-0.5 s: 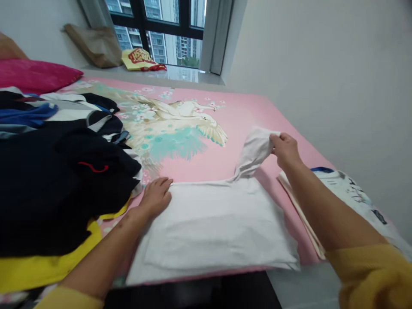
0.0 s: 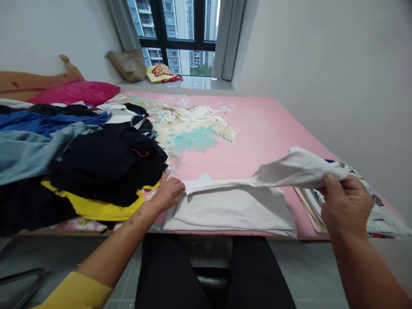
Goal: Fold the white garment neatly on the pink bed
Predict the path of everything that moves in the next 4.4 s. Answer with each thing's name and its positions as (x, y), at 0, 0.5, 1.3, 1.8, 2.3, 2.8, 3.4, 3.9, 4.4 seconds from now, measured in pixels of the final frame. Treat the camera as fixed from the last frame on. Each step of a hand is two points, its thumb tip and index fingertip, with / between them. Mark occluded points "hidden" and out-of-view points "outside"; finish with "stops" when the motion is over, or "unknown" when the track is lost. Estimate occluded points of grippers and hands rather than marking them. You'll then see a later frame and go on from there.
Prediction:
white long-sleeved shirt: (235, 203) (238, 208) (244, 205) (234, 205) (231, 201) (226, 201) (224, 203) (225, 205) (231, 208)
left hand: (180, 191)/(185, 192) (177, 197)/(181, 197) (223, 205)/(225, 188) (270, 231)/(264, 197) (248, 186)/(246, 182) (270, 229)/(275, 221) (271, 238)/(277, 219) (226, 248)/(223, 240) outside

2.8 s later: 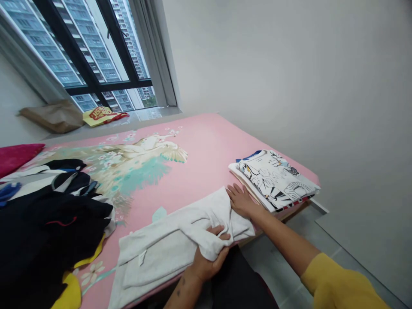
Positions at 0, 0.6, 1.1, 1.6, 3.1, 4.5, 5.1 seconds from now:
white long-sleeved shirt: (183, 236) (180, 240) (187, 240) (189, 243) (196, 255) (203, 251) (200, 247)
left hand: (226, 249)/(229, 236) (230, 258)/(231, 234) (187, 301)/(190, 288) outside outside outside outside
right hand: (230, 201)/(225, 190) (212, 207)/(207, 200) (215, 208)/(210, 200) (217, 210)/(212, 201) outside outside (263, 285)/(263, 291)

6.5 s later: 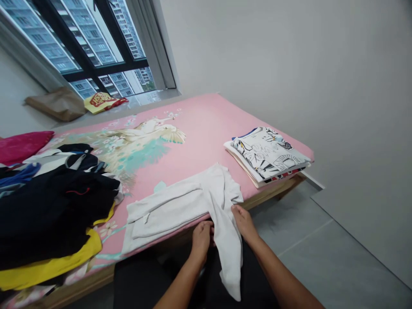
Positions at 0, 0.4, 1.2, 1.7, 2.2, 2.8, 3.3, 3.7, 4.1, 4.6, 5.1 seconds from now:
white long-sleeved shirt: (190, 204) (190, 203) (183, 206) (181, 206) (183, 207) (182, 206) (189, 209) (190, 207) (191, 210) (194, 212) (191, 216)
left hand: (210, 221)/(214, 226) (209, 204)/(211, 202) (206, 200)/(209, 191) (205, 201)/(208, 191) (210, 204)/(208, 189) (211, 209)/(208, 192) (220, 242)/(220, 241) (223, 266)/(227, 249) (232, 267)/(230, 254) (236, 281)/(233, 258) outside/(233, 277)
right hand: (232, 206)/(233, 214) (229, 204)/(229, 210) (224, 192)/(224, 193) (226, 184)/(227, 185) (233, 199)/(239, 207) (232, 225)/(228, 220) (239, 230)/(235, 225) (239, 242)/(236, 238) (241, 245)/(237, 242) (247, 277)/(237, 261) (240, 278)/(232, 270)

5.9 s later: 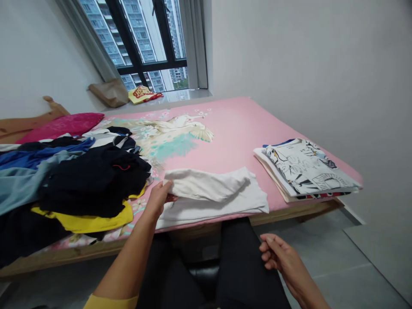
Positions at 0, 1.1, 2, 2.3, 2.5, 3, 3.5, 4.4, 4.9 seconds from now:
left hand: (175, 182)/(175, 184) (239, 220)/(232, 234) (257, 273)/(255, 268) (263, 276)/(257, 273) (239, 233)/(235, 241) (174, 188)/(174, 191) (174, 193)/(172, 190) (175, 193)/(171, 195) (174, 181)/(170, 185)
right hand: (265, 236)/(261, 238) (233, 176)/(225, 173) (242, 170)/(242, 169) (238, 166)/(233, 169) (228, 168)/(223, 175) (230, 180)/(232, 182) (232, 179)/(233, 182) (232, 178)/(232, 179) (222, 203)/(225, 202)

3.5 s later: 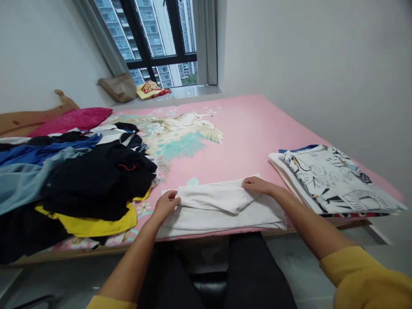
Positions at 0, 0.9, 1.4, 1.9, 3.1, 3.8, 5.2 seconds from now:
left hand: (181, 199)/(178, 195) (181, 200)/(178, 201) (181, 187)/(177, 190) (177, 191)/(174, 191) (186, 197)/(184, 192) (176, 192)/(175, 196) (173, 200)/(174, 193)
right hand: (245, 187)/(245, 190) (246, 186)/(245, 186) (234, 215)/(236, 214) (240, 219)/(241, 221) (238, 198)/(237, 196) (235, 218)/(226, 209) (217, 210)/(223, 193)

